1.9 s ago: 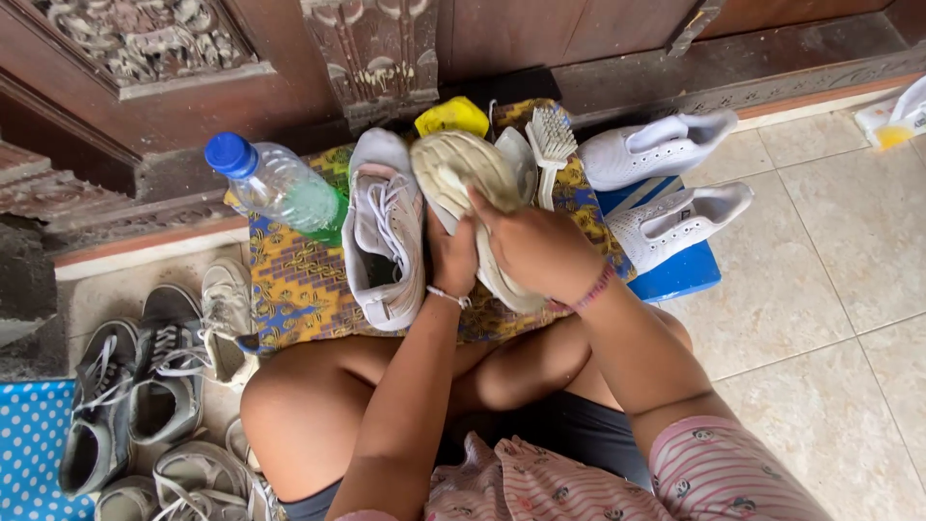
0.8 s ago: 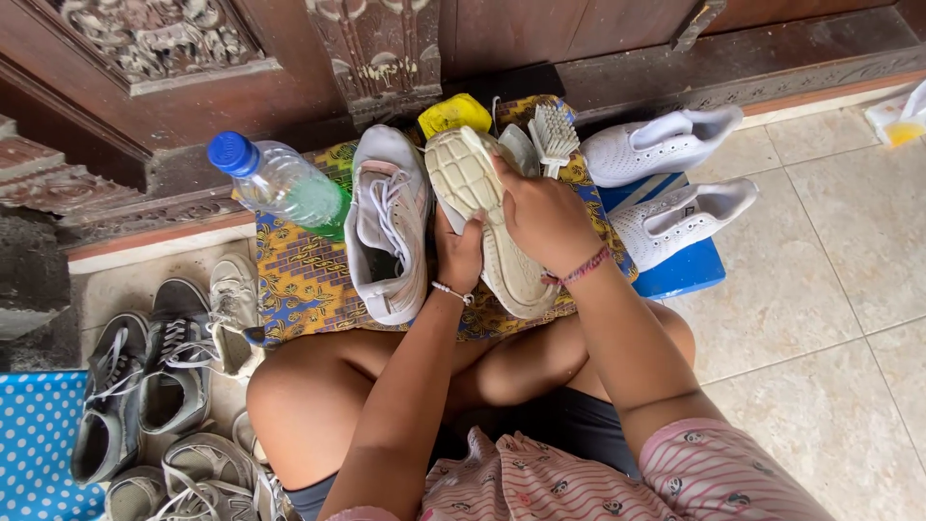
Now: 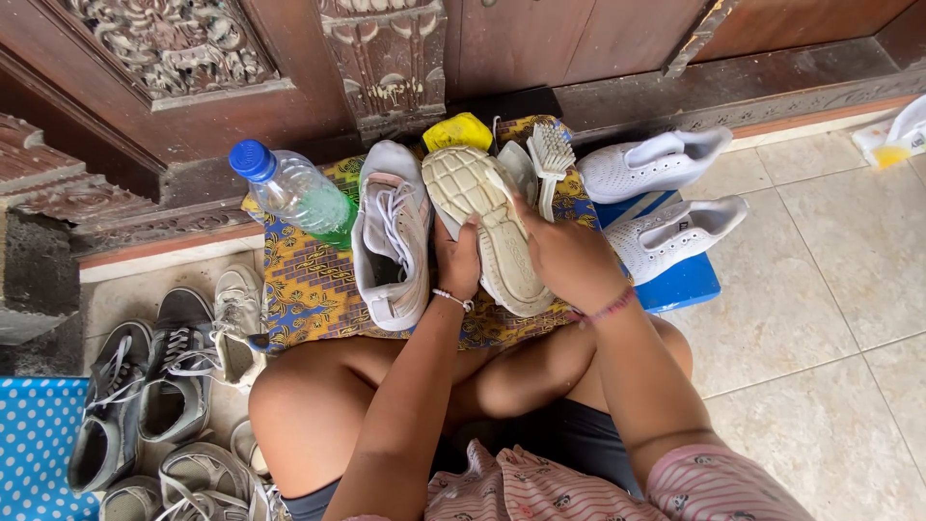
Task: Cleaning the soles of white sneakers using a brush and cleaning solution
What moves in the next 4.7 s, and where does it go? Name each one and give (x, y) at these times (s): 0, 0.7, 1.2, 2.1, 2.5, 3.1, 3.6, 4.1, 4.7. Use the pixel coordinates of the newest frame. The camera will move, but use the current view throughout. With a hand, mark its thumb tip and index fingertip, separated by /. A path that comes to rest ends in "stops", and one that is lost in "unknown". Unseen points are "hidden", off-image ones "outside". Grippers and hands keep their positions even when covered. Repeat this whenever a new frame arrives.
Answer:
white sneaker with cream sole: (488, 227) (489, 223) (482, 221) (483, 218) (478, 211) (486, 217) stops
white and green toothbrush: (517, 198) (525, 225) (491, 192) (498, 223) (460, 217) (494, 214) (516, 194) (519, 184) (520, 191)
left hand: (472, 218)/(447, 190) (477, 211)/(449, 184) (462, 201)/(439, 183) (438, 204)/(441, 190) stops
right hand: (538, 235)/(514, 199) (558, 259)/(532, 227) (517, 238)/(498, 197) (537, 256)/(503, 221) (496, 234)/(459, 209) (528, 222)/(505, 211) (510, 175)/(522, 189) (522, 160)/(534, 163) (522, 167)/(535, 171)

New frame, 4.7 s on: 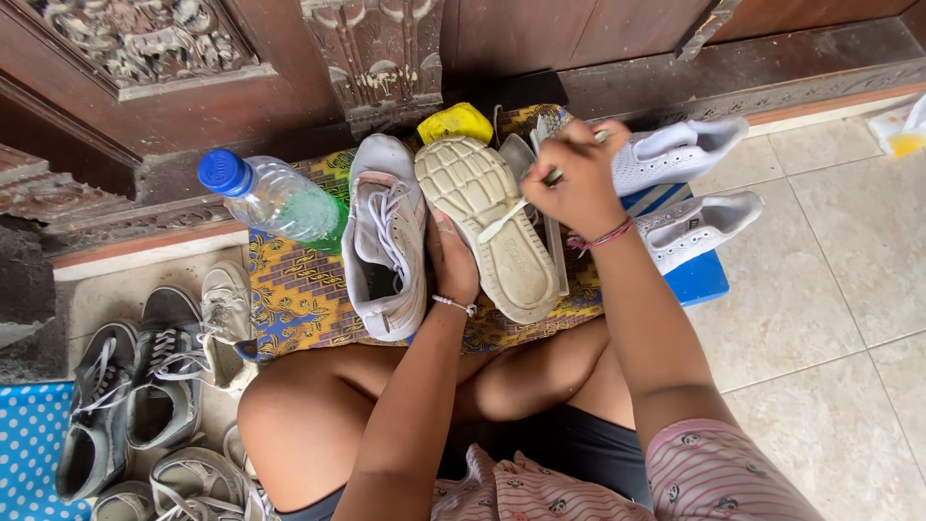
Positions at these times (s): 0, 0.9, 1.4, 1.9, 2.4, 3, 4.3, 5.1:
white and green toothbrush: (530, 197) (531, 184) (547, 154) (526, 150) (517, 176) (502, 236) (529, 171) (484, 199)
left hand: (439, 209)/(442, 187) (441, 214)/(449, 191) (440, 215)/(457, 196) (435, 216)/(447, 191) (438, 216)/(454, 192) (438, 211)/(453, 189) (448, 214)/(461, 194) (494, 217)/(467, 191)
right hand: (532, 170)/(546, 176) (540, 155)/(553, 162) (567, 128)/(572, 142) (532, 123)/(540, 132) (519, 141)/(529, 150) (500, 196)/(507, 207) (535, 138)/(553, 147) (520, 236)/(490, 200)

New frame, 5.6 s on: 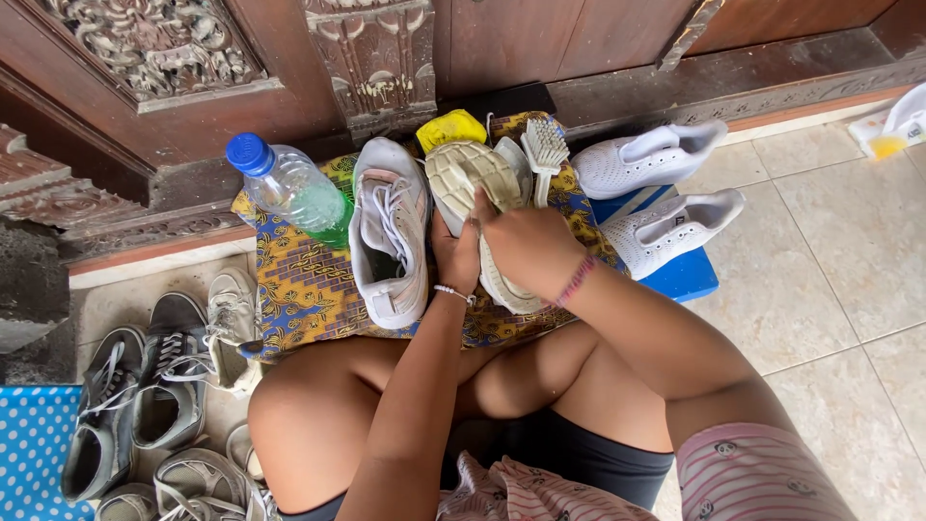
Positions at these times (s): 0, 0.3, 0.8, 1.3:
white and green toothbrush: (476, 191) (466, 188) (459, 205) (448, 211)
left hand: (478, 213)/(458, 190) (469, 209)/(454, 183) (438, 202)/(441, 185) (435, 206)/(455, 193)
right hand: (501, 233)/(482, 195) (490, 230)/(474, 203) (486, 241)/(469, 215) (489, 248)/(450, 201)

